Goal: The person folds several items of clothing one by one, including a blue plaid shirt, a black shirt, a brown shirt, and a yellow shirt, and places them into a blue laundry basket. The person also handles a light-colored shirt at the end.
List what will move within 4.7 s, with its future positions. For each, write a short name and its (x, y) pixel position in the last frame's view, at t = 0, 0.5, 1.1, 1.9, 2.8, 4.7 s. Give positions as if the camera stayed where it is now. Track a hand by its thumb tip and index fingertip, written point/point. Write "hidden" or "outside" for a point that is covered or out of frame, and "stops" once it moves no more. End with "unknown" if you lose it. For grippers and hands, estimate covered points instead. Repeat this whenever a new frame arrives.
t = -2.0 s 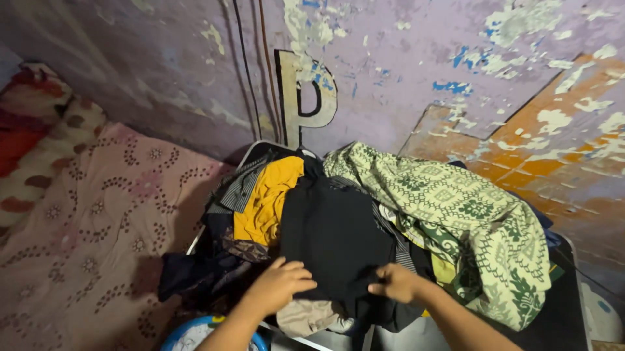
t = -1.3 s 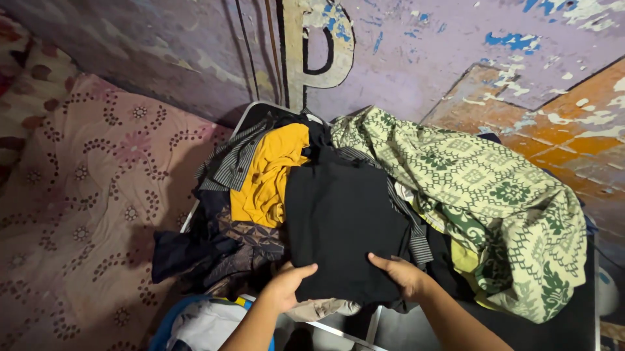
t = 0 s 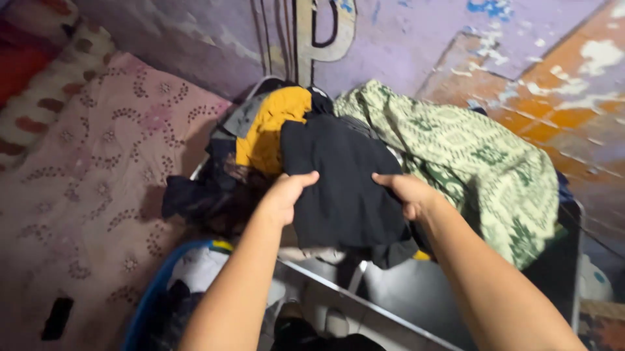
black shirt: (344, 185) (331, 186) (170, 307) (200, 298) (210, 284) (207, 291)
left hand: (328, 176)/(317, 176) (298, 171)/(289, 160) (139, 338)/(137, 310) (179, 340)/(160, 337) (201, 291)/(190, 269) (212, 340)/(210, 329)
right hand: (368, 181)/(378, 188) (369, 150)/(369, 146) (201, 279)/(215, 258) (231, 284)/(234, 264) (219, 299)/(235, 272) (249, 335)/(248, 312)

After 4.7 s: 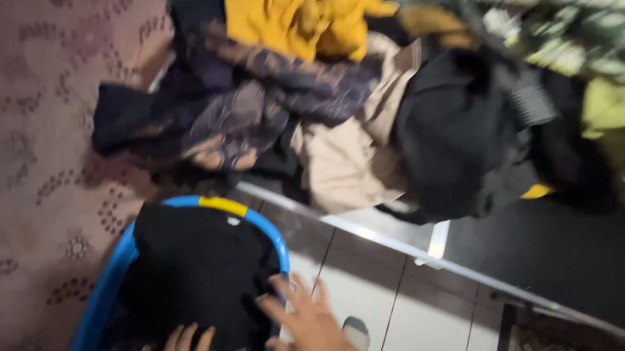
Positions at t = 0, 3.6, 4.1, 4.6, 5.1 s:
left hand: (217, 343)/(212, 328) outside unknown
right hand: (277, 334)/(271, 299) (507, 167)/(498, 165) unknown

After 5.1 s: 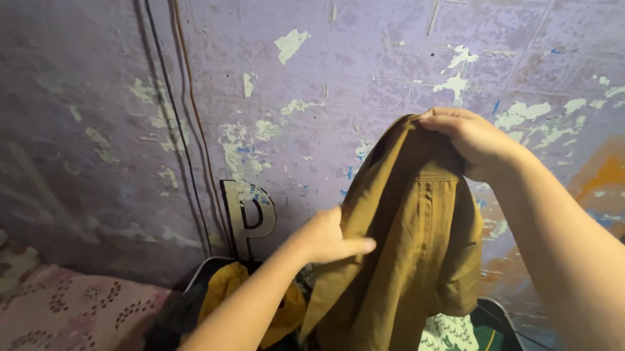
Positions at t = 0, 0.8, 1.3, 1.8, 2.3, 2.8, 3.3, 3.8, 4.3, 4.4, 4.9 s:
brown shirt: (405, 244) (343, 223) (330, 204) (342, 203) (348, 224) (349, 223) (333, 250) (346, 327) outside outside outside
left hand: (361, 232)/(342, 227) (246, 124)/(252, 126) (228, 115)/(235, 108) (281, 117)/(282, 120) (342, 189)/(346, 163) (361, 159)/(362, 142) (268, 220)/(280, 205) (326, 283)/(314, 272) outside/(213, 349) outside outside
right hand: (423, 123)/(429, 129) (430, 87)/(412, 103) (422, 42)/(403, 67) (415, 30)/(387, 21) (374, 81)/(363, 82) (365, 226)/(356, 186) (357, 159)/(351, 163) (378, 224)/(351, 235) outside/(278, 338) outside outside

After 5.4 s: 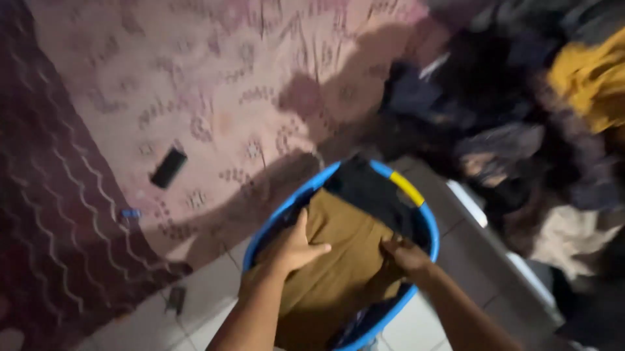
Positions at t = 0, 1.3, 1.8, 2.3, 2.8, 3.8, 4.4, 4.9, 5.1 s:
brown shirt: (327, 268) (314, 282) (310, 282) (308, 278) (319, 263) (335, 268) (328, 263) (328, 259) (321, 262)
left hand: (330, 243)/(305, 207) (274, 290)/(246, 281) (295, 311)/(269, 283) (302, 291)/(291, 269) (317, 257)/(311, 229) (318, 262)/(318, 227) (329, 259)/(332, 220) (323, 254)/(327, 220) (324, 252)/(327, 219)
right hand: (384, 236)/(387, 245) (339, 218)/(344, 203) (336, 272)/(344, 219) (320, 308)/(331, 266) (308, 319)/(320, 267) (316, 299)/(341, 268) (330, 275)/(370, 272) (325, 273)/(366, 274) (323, 273)/(360, 274)

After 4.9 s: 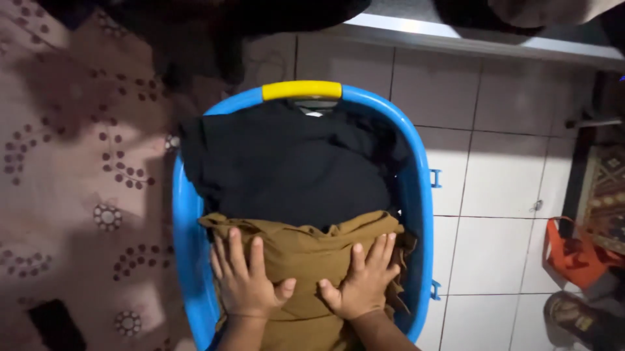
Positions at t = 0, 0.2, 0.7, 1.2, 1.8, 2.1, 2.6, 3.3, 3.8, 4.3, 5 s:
black shirt: (293, 166) (293, 166) (305, 162) (313, 154) (297, 149) stops
brown shirt: (305, 273) (302, 283) (294, 300) (293, 291) (305, 264) (311, 272) (316, 289) (287, 265) outside hidden hidden
left hand: (293, 279)/(256, 236) (291, 280)/(255, 236) (287, 200)/(255, 141) (292, 187)/(260, 129) (311, 299)/(279, 268) (311, 305)/(279, 273) outside (352, 303)/(319, 284) outside outside outside
right hand: (318, 279)/(359, 240) (317, 278)/(354, 238) (316, 257)/(349, 204) (318, 250)/(348, 196) (313, 289)/(352, 250) (317, 295)/(353, 252) (429, 274)/(426, 250) (485, 306)/(473, 315) outside outside outside

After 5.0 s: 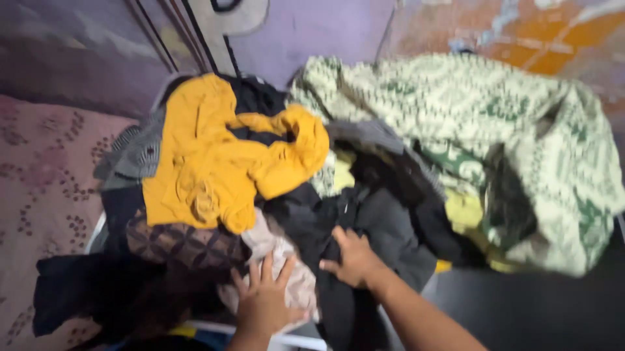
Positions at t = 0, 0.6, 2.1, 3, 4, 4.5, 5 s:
yellow shirt: (220, 156) (220, 156) outside outside outside outside outside
beige garment: (273, 268) (276, 273) (211, 222) stops
dark gray garment: (356, 244) (351, 243) (340, 216) stops
right hand: (322, 267)/(334, 242) (325, 267)/(331, 236) outside unknown

